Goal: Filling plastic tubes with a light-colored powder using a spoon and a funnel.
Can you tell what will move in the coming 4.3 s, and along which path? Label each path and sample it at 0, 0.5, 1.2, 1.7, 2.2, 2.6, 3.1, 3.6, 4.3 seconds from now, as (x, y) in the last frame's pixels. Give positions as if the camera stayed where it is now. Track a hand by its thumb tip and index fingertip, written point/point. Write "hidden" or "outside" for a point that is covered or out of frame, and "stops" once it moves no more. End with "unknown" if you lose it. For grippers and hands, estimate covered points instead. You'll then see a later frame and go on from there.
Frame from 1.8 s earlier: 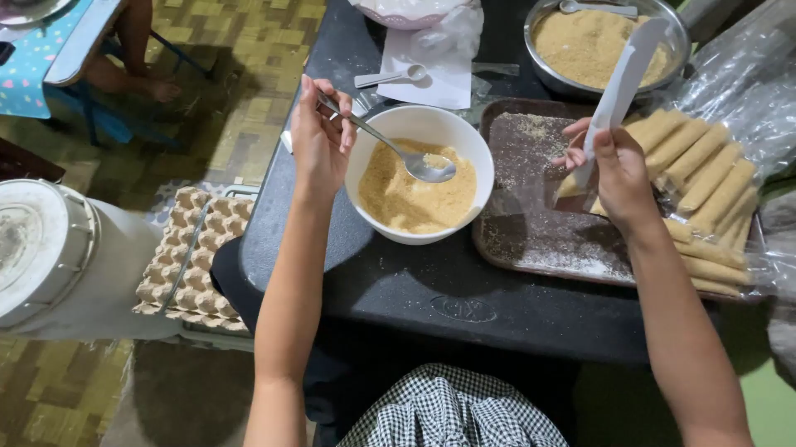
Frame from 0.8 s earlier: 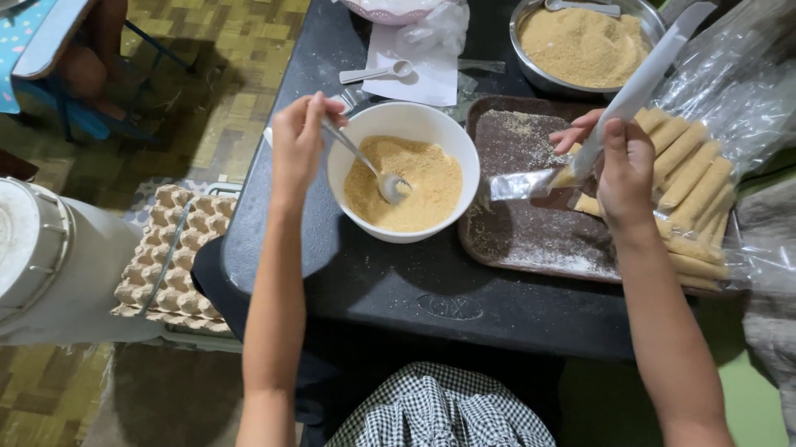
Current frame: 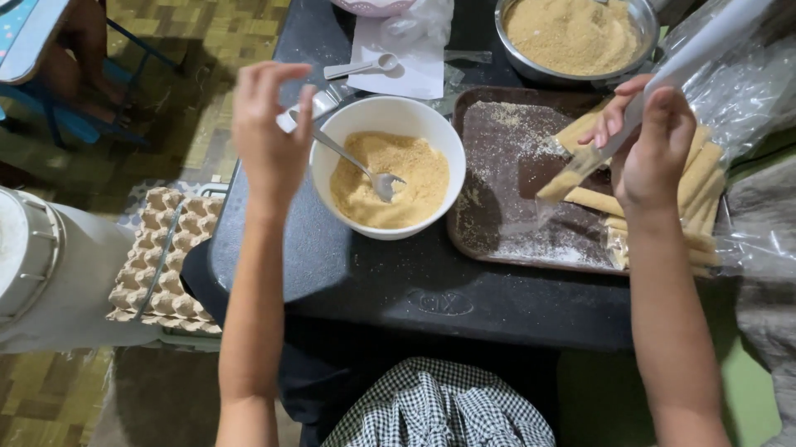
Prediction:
metal tablespoon: (356, 161) (356, 161) (356, 161) (352, 164) (360, 159) (360, 160) (327, 146) (312, 124) (356, 168)
white paper funnel: (687, 60) (689, 34) (643, 40) (467, 96) (464, 104) (482, 110) (472, 118) (476, 130) (452, 134)
clear plastic tube: (571, 175) (577, 160) (578, 175) (551, 187) (533, 197) stops
left hand: (307, 82)/(306, 71) (287, 90)/(268, 70) (278, 88)/(273, 73) (308, 106)/(318, 87) (311, 109)/(341, 108) (309, 109)/(339, 109) (261, 103)/(293, 110) (241, 115)/(270, 117) (308, 126)/(335, 142)
right hand: (665, 91)/(621, 96) (711, 29)/(654, 40) (646, 42)/(610, 46) (495, 127)/(492, 145) (480, 164)/(475, 146) (489, 161)/(497, 169) (484, 171)/(481, 157) (491, 179)/(475, 164) (494, 152)/(489, 178)

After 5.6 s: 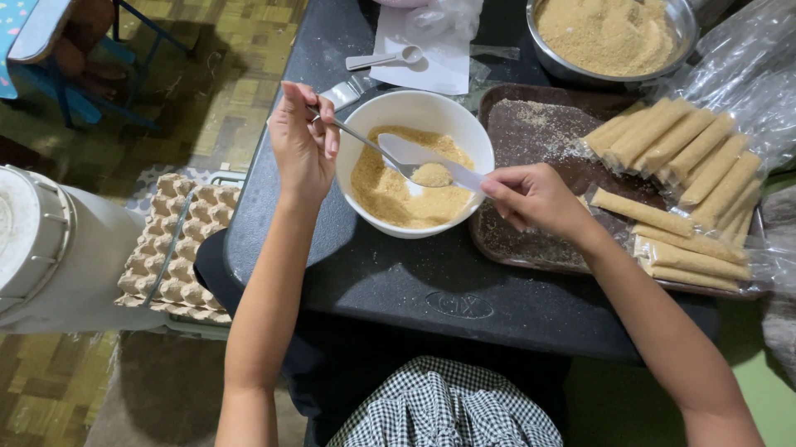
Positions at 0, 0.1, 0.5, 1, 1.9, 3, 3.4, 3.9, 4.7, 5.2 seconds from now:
metal tablespoon: (379, 148) (378, 147) (378, 143) (374, 140) (364, 142) (367, 147) stops
white paper funnel: (438, 164) (437, 163) (438, 160) (442, 159) (465, 118) (451, 128) (465, 112) (467, 113) (482, 105) (483, 109)
clear plastic tube: (581, 206) (582, 205) hidden hidden (527, 207) (574, 202) (521, 201) stops
left hand: (282, 87)/(313, 101) (281, 85)/(312, 99) (284, 83)/(312, 101) (278, 84)/(306, 98) (251, 89)/(283, 98) (262, 92)/(295, 97) (268, 90)/(299, 99) (268, 90)/(301, 99) (279, 89)/(312, 100) (274, 89)/(308, 99)
right hand: (488, 184)/(480, 201) (488, 184)/(481, 203) (484, 184)/(467, 193) (486, 183)/(468, 194) (510, 151)/(481, 162) (485, 171)/(482, 170) (502, 144)/(491, 171) (504, 151)/(484, 165) (504, 155)/(489, 160) (500, 159)/(492, 158)

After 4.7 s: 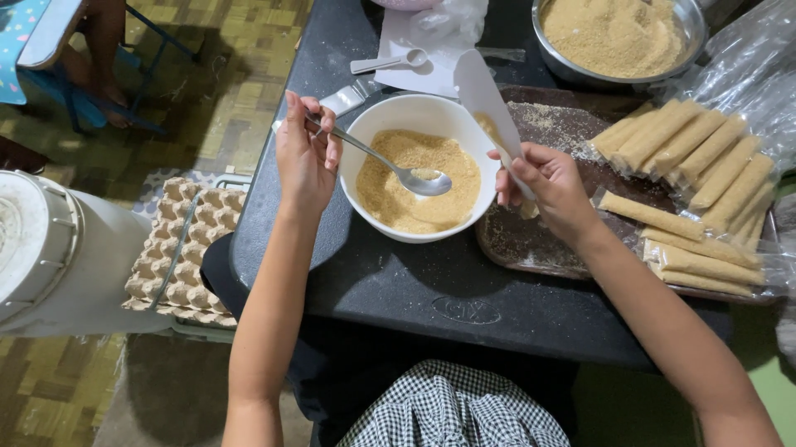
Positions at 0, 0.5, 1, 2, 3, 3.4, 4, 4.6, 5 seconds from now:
metal tablespoon: (379, 156) (376, 155) (375, 153) (386, 144) (393, 168) (389, 170) (383, 159) (359, 149) (359, 147)
white paper funnel: (489, 110) (490, 114) (613, 61) (488, 130) (455, 180) (451, 181) (451, 176) (482, 125) (511, 95)
clear plastic tube: (529, 206) (530, 203) (571, 193) (586, 217) hidden hidden hidden (539, 213) (544, 206)
left hand: (284, 96)/(317, 106) (279, 97)/(314, 105) (280, 95)/(311, 110) (308, 110)/(346, 121) (274, 106)/(311, 119) (285, 103)/(320, 119) (280, 98)/(311, 114) (253, 102)/(286, 110) (254, 101)/(284, 108)
right hand: (512, 161)/(496, 165) (508, 165)/(499, 164) (585, 138)/(561, 131) (524, 157)/(514, 160) (488, 202)/(477, 195) (486, 203)/(476, 196) (486, 196)/(475, 199) (517, 158)/(501, 161) (535, 143)/(511, 143)

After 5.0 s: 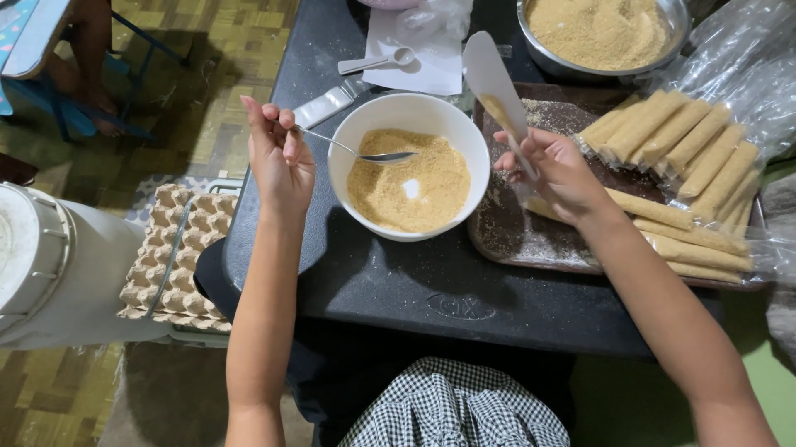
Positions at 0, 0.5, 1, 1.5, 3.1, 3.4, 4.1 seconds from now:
metal tablespoon: (348, 149) (348, 152) (348, 151) (356, 156) (365, 160) (370, 161) (375, 164)
white paper funnel: (498, 93) (511, 82) (634, 40) (752, 42) hidden (788, 128) (556, 105)
clear plastic tube: (535, 202) (537, 203) (591, 186) (598, 170) (655, 188) stops
left hand: (240, 107)/(271, 113) (241, 107)/(273, 113) (246, 104)/(275, 117) (254, 101)/(288, 118) (262, 104)/(294, 121) (295, 105)/(326, 125) (315, 109)/(342, 115)
right hand: (523, 140)/(500, 141) (532, 126)/(507, 131) (604, 93)/(585, 91) (725, 60)/(699, 52) unknown

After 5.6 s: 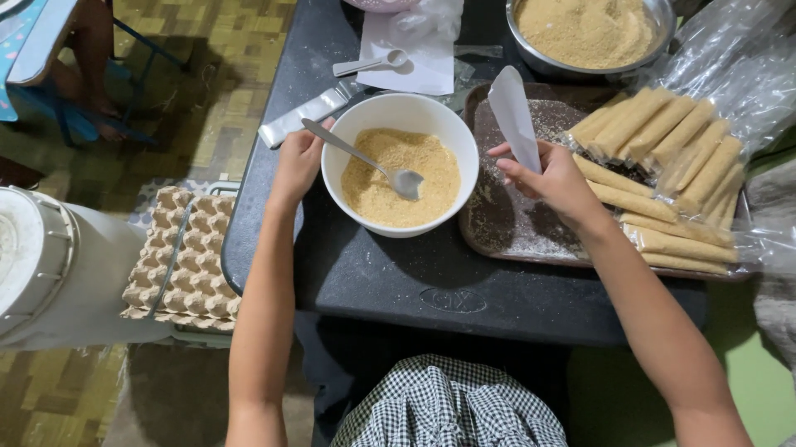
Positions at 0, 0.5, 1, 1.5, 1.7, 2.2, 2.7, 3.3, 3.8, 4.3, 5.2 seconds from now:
white paper funnel: (515, 118) (525, 111) (553, 116) (581, 108) (634, 94) (645, 89) (559, 125) (464, 76) (458, 82) (464, 92) (480, 102)
clear plastic tube: hidden hidden (531, 231) (496, 200) (500, 180) (542, 208) (536, 243) (537, 245) (538, 243) (548, 231) (513, 257)
left hand: (330, 126)/(336, 155) (305, 112)/(306, 110) (381, 76)/(397, 60) (489, 207)/(500, 173) (473, 208)/(479, 189) (493, 304)/(483, 301) (539, 158)/(561, 129) (480, 87)/(473, 79) (478, 92)/(464, 85) (492, 108)/(485, 107) (481, 125)/(497, 110)
right hand: (498, 162)/(496, 153) (505, 157)/(502, 148) (512, 165)/(499, 169) (536, 146)/(511, 148) (568, 127)/(549, 124) (571, 117)/(566, 124) (521, 170)/(525, 166) (511, 167)/(510, 165) (509, 169)/(507, 157) (511, 171)/(504, 160) (492, 194)/(490, 180)

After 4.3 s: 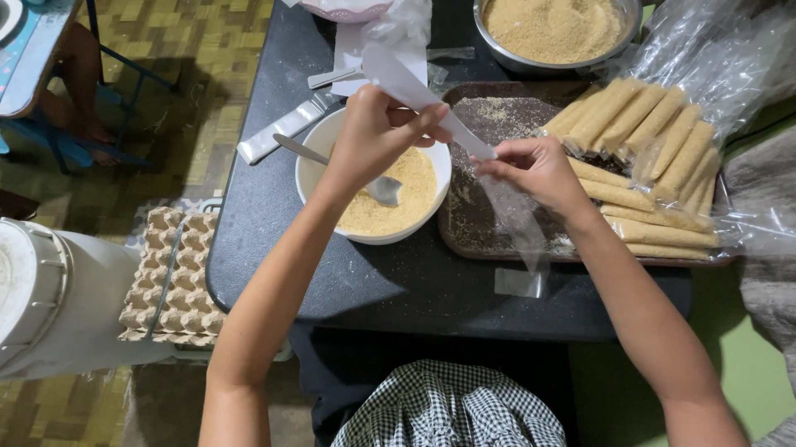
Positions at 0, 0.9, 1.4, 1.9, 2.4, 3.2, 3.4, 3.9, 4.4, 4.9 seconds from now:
metal tablespoon: (325, 159) (325, 159) (325, 159) (325, 159) (334, 168) (325, 177) (315, 178) (298, 157) (302, 152) (266, 140)
white paper funnel: (420, 97) (440, 105) (462, 100) (434, 121) (436, 119) (416, 102) (415, 114) (394, 146) (391, 161) (391, 160)
clear plastic tube: (522, 227) (489, 255) (523, 240) (534, 241) (531, 238) (531, 218) (528, 219) (510, 220) stops
left hand: (448, 111)/(444, 109) (443, 128)/(458, 112) (463, 127)/(473, 116) (309, 107)/(296, 81) (304, 122)/(322, 118) (312, 128)/(342, 146) (279, 124)/(309, 143) (228, 94)/(258, 115) (247, 77)/(279, 103) (186, 61)/(227, 88)
right hand: (480, 170)/(475, 159) (463, 195)/(462, 181) (486, 172)/(474, 171) (478, 164)/(463, 160) (481, 157)/(458, 156) (470, 136)/(456, 145) (471, 147)/(452, 152) (447, 173)/(446, 190) (441, 179)/(443, 198) (440, 178)/(453, 204)

